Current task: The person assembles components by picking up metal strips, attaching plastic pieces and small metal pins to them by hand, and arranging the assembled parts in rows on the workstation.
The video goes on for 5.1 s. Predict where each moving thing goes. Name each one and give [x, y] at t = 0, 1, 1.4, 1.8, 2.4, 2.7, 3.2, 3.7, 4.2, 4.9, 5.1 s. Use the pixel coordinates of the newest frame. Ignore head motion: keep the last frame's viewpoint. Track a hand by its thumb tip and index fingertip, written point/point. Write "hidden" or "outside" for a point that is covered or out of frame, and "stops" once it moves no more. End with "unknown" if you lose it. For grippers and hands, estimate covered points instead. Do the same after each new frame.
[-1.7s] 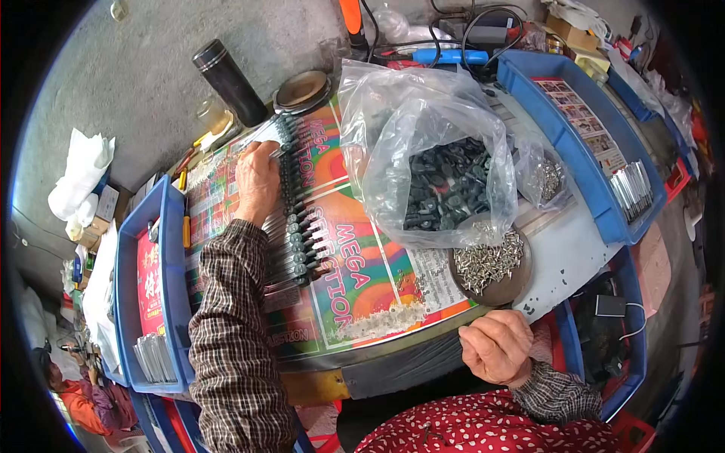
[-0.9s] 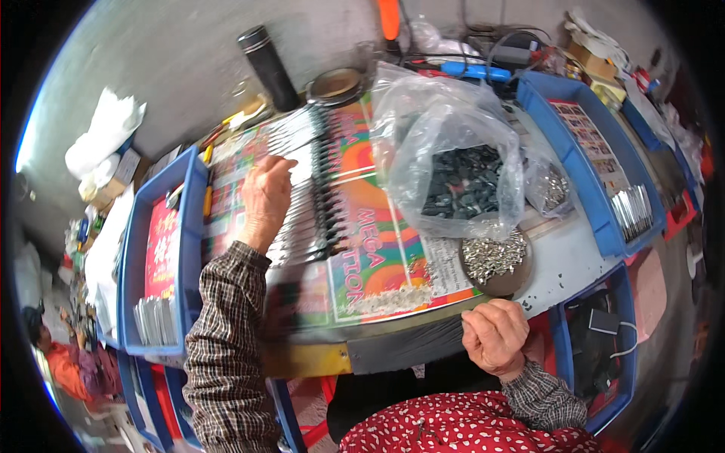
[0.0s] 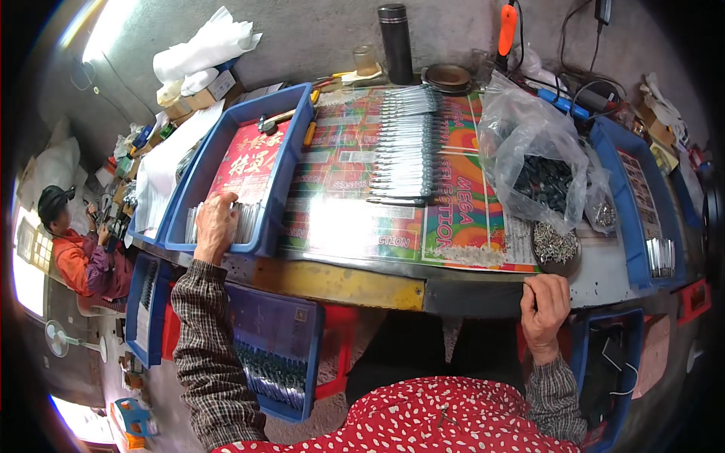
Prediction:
silver metal strip: hidden hidden hidden hidden [408, 266] [404, 274] [487, 337] [491, 345] [491, 340] [489, 338] [486, 356]
silver metal strip: hidden hidden hidden hidden [637, 236] [653, 246] [553, 322] [499, 344] [495, 341] [493, 340] [490, 358]
left hand: [234, 212]/[234, 198] [220, 188]/[213, 183] [253, 195]/[252, 186] [352, 229]/[355, 222] [390, 269]/[405, 255] [394, 277]/[398, 268] [491, 329]/[493, 321] [496, 338]/[495, 334] [493, 337]/[494, 330] [492, 332]/[494, 327] [491, 350]/[494, 347]
right hand: [528, 287]/[532, 279] [652, 254]/[651, 254] [639, 242]/[636, 233] [634, 238]/[630, 229] [636, 252]/[639, 251] [650, 242]/[654, 243] [548, 325]/[545, 311] [492, 352]/[495, 313] [488, 350]/[494, 311] [487, 346]/[492, 307] [502, 348]/[496, 331]

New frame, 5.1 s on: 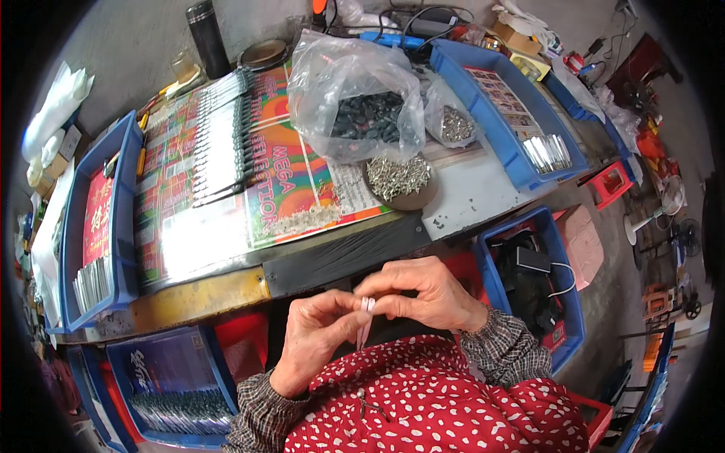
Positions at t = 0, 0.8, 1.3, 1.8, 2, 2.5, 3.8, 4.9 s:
silver metal strip: [361, 323] [345, 291] [325, 285] [323, 281] [324, 284] [343, 297] [356, 311] [349, 324]
silver metal strip: [367, 323] [349, 294] [329, 288] [327, 285] [327, 288] [346, 301] [358, 314] [351, 326]
dark plastic piece: hidden hidden hidden hidden [383, 120] [387, 256] [375, 294] [368, 312]
left hand: [366, 314]/[369, 309] [358, 289]/[351, 276] [329, 291]/[326, 277] [325, 289]/[323, 274] [327, 292]/[325, 276] [346, 305]/[344, 289] [353, 316]/[356, 300] [354, 328]/[353, 310]
right hand: [372, 309]/[359, 293] [366, 279]/[363, 266] [380, 122]/[379, 118] [379, 124]/[374, 121] [388, 122]/[382, 111] [384, 265]/[377, 248] [377, 294]/[366, 287] [371, 316]/[366, 306]

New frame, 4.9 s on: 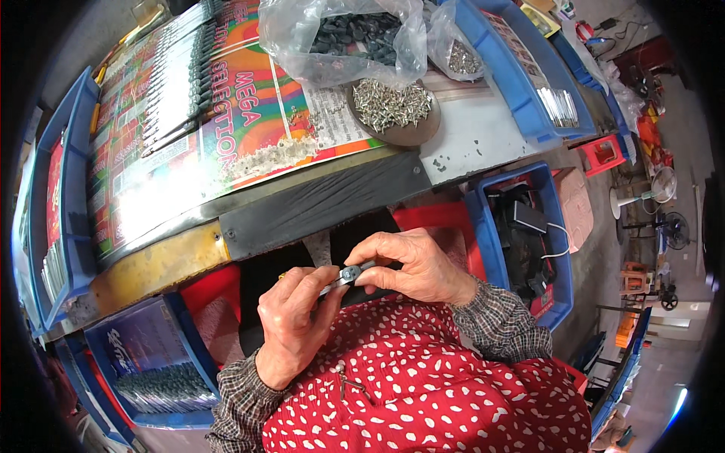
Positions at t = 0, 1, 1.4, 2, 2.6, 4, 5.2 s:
silver metal strip: [330, 287] [333, 289] [332, 273] [307, 260] [315, 261] hidden hidden
silver metal strip: [332, 289] [335, 291] [334, 276] [310, 263] [317, 264] hidden hidden
dark plastic piece: [352, 272] [351, 278] [354, 262] [330, 247] [337, 247] [343, 269] [338, 241]
small metal pin: hidden hidden hidden hidden [403, 149] [345, 268] hidden
left hand: [335, 289]/[333, 270] [339, 289]/[337, 274] [341, 276]/[338, 259] [318, 263]/[315, 242] [322, 260]/[320, 243] [338, 279]/[337, 259] [321, 259]/[323, 237]
right hand: [356, 277]/[350, 263] [355, 281]/[349, 273] [363, 268]/[357, 247] [404, 157]/[410, 124] [407, 153]/[412, 143] [352, 272]/[356, 259] [404, 157]/[419, 127]

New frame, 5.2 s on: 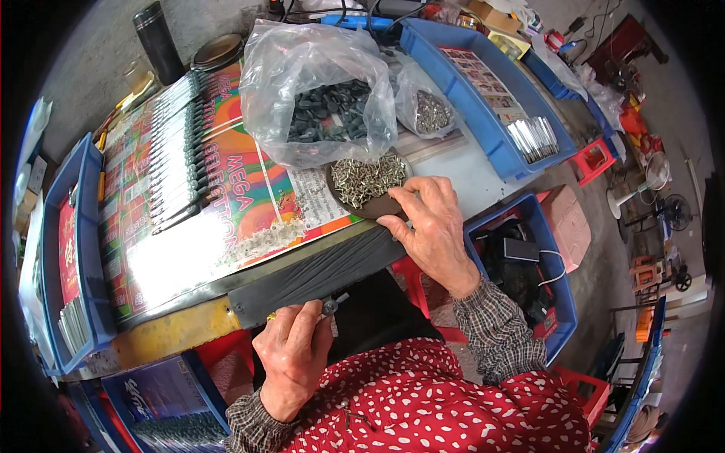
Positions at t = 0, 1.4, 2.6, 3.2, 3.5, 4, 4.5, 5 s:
silver metal strip: hidden [327, 334] hidden [321, 328] [327, 327] [318, 320] [203, 230] [173, 131]
silver metal strip: hidden [329, 335] hidden [324, 330] [330, 329] [320, 322] [206, 232] [175, 133]
dark plastic piece: [332, 305] [339, 322] hidden [334, 318] [333, 321] [331, 310] [216, 217] [183, 121]
left hand: [320, 321]/[317, 303] [334, 337]/[329, 321] [331, 325]/[328, 311] [327, 330]/[323, 313] [330, 330]/[325, 315] [323, 325]/[316, 308] [208, 237]/[200, 223] [169, 140]/[172, 123]
right hand: [385, 222]/[395, 192] [348, 323]/[349, 315] [334, 308]/[332, 316] [335, 305]/[337, 309] [332, 312]/[336, 310] [337, 297]/[334, 287] [343, 257]/[341, 252] [333, 275]/[336, 260]

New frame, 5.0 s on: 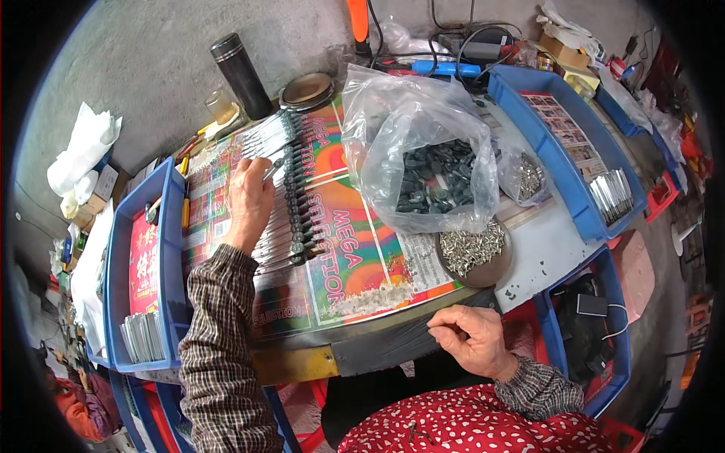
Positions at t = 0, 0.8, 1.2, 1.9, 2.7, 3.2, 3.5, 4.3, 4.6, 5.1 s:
left hand: [264, 180]/[267, 165] [276, 156]/[280, 143] [277, 154]/[284, 142] [218, 282]/[220, 275] [161, 320]/[152, 301] [141, 313]/[138, 296] [141, 304]/[134, 289] [134, 297]/[126, 295] [170, 294]/[158, 288] [242, 323]/[237, 315]
right hand: [431, 333]/[436, 321] [429, 340]/[434, 328] [427, 341]/[434, 328] [440, 321]/[442, 316] [439, 310]/[440, 307] [470, 314]/[473, 307] [543, 262]/[546, 257] [580, 189]/[570, 175] [577, 186]/[563, 175] [580, 188]/[578, 179]

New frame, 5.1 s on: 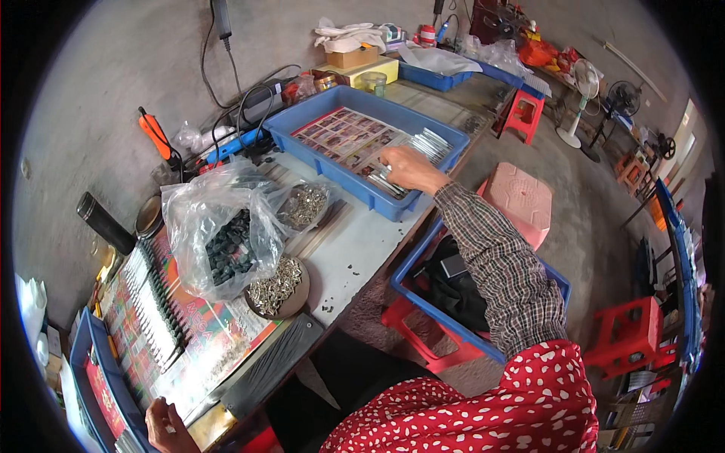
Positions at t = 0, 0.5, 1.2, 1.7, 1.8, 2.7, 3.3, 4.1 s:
silver metal strip: hidden [226, 398] [292, 404] [294, 403] [295, 403] [306, 417] [282, 394] [269, 393]
silver metal strip: [383, 169] [383, 173] [299, 397] [300, 400] [300, 400] [310, 416] [285, 395] [273, 395]
left hand: [168, 406]/[162, 401] [230, 401]/[223, 394] [291, 402]/[290, 397] [291, 400]/[292, 394] [292, 401]/[293, 393] [308, 412]/[312, 406] [293, 392]/[278, 387] [274, 395]/[264, 389]
right hand: [390, 171]/[385, 164] [376, 180]/[384, 176] [302, 406]/[273, 381] [305, 407]/[275, 383] [305, 407]/[274, 383] [305, 409]/[292, 399] [286, 390]/[281, 380] [262, 234]/[260, 233]

